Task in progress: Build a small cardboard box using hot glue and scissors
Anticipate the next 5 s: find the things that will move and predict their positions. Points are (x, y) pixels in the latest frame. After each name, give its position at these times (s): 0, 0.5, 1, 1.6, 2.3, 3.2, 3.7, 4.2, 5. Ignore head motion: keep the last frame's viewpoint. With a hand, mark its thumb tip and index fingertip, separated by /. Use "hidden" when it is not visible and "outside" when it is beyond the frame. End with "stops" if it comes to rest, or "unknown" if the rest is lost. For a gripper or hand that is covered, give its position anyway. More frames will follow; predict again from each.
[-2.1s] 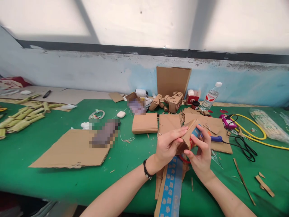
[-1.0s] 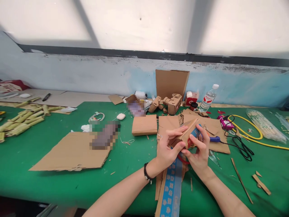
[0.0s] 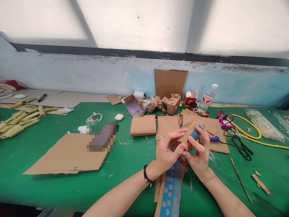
folded cardboard sleeve with blue and red print: (189, 134) (188, 135) (174, 128) (175, 127) (168, 133) (165, 135) stops
scissors with red and yellow handles: (182, 158) (182, 158) (182, 158) (182, 147) (195, 131) (190, 133) (189, 133) (189, 132) (187, 131)
left hand: (185, 146)/(185, 134) (189, 147)/(184, 130) (174, 128)/(165, 116) (174, 131)/(166, 118) (162, 132)/(160, 115) (159, 130)/(160, 118) (159, 129)/(159, 118) (158, 128)/(159, 117) (160, 131)/(161, 119)
right hand: (183, 148)/(188, 139) (182, 143)/(190, 132) (196, 132)/(198, 124) (184, 150)/(186, 143) (197, 140)/(200, 129) (194, 138)/(193, 131) (194, 137)/(192, 130) (194, 136)/(192, 132) (192, 135)/(192, 132)

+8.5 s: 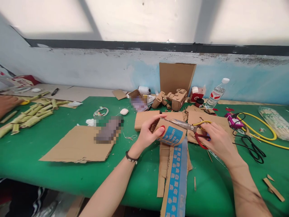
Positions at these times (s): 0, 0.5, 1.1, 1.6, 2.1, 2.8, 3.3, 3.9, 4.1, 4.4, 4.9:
left hand: (165, 127)/(166, 116) (165, 128)/(166, 117) (166, 129)/(167, 117) (166, 129)/(167, 117) (165, 128)/(166, 117) (166, 130)/(167, 117) (167, 131)/(168, 117) stops

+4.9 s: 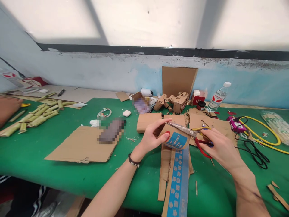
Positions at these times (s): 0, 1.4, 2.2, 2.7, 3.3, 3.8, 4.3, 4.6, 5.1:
folded cardboard sleeve with blue and red print: (175, 137) (176, 138) (177, 140) (177, 139) (170, 130) (177, 135) (182, 142) (183, 144) (183, 145)
scissors with red and yellow handles: (194, 134) (193, 138) (193, 138) (203, 128) (189, 138) hidden hidden hidden hidden
left hand: (170, 134)/(171, 120) (171, 138)/(167, 125) (172, 141)/(168, 127) (172, 139)/(168, 126) (162, 124)/(159, 115) (166, 126)/(162, 119) (172, 138)/(169, 130) (175, 141)/(170, 133) (178, 142)/(177, 134)
right hand: (200, 140)/(198, 136) (197, 144)/(195, 138) (198, 142)/(196, 139) (205, 135)/(204, 132) (189, 137)/(192, 134) (185, 144)/(193, 121) (188, 146)/(192, 131) (188, 148)/(194, 134) (186, 151)/(195, 136)

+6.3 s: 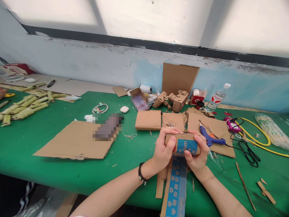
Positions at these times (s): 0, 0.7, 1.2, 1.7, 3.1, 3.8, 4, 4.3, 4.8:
folded cardboard sleeve with blue and red print: (182, 145) (182, 145) (183, 144) (182, 144) (182, 143) (186, 138) (195, 138) (191, 141) (194, 136)
left hand: (174, 136)/(177, 135) (173, 136)/(176, 135) (174, 137)/(172, 135) (174, 136)/(171, 134) (171, 133)/(170, 133) (175, 137)/(172, 121) (188, 156)/(182, 124) (186, 148)/(181, 128) (190, 154)/(185, 132)
right hand: (185, 150)/(195, 137) (184, 150)/(194, 137) (186, 150)/(194, 138) (185, 148)/(194, 135) (185, 139)/(186, 132) (192, 134)/(194, 126) (205, 131)/(204, 125) (203, 131)/(200, 127) (214, 128)/(205, 126)

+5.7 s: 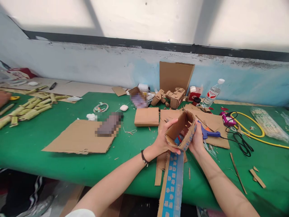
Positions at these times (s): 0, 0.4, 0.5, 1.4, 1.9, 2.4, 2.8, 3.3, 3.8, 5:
folded cardboard sleeve with blue and red print: (182, 131) (184, 128) (186, 126) (181, 133) (180, 129) (170, 119) (170, 120) (174, 123) stops
blue hot glue gun: (206, 133) (206, 133) (206, 133) (206, 133) (206, 133) (202, 130) (201, 118) (196, 124) (191, 127) (190, 126)
left hand: (178, 161)/(175, 121) (181, 148)/(174, 118) (181, 144)/(173, 118) (177, 134)/(175, 122) (179, 140)/(170, 119) (171, 127)/(159, 109) (173, 130)/(161, 113) (177, 133)/(167, 116) stops

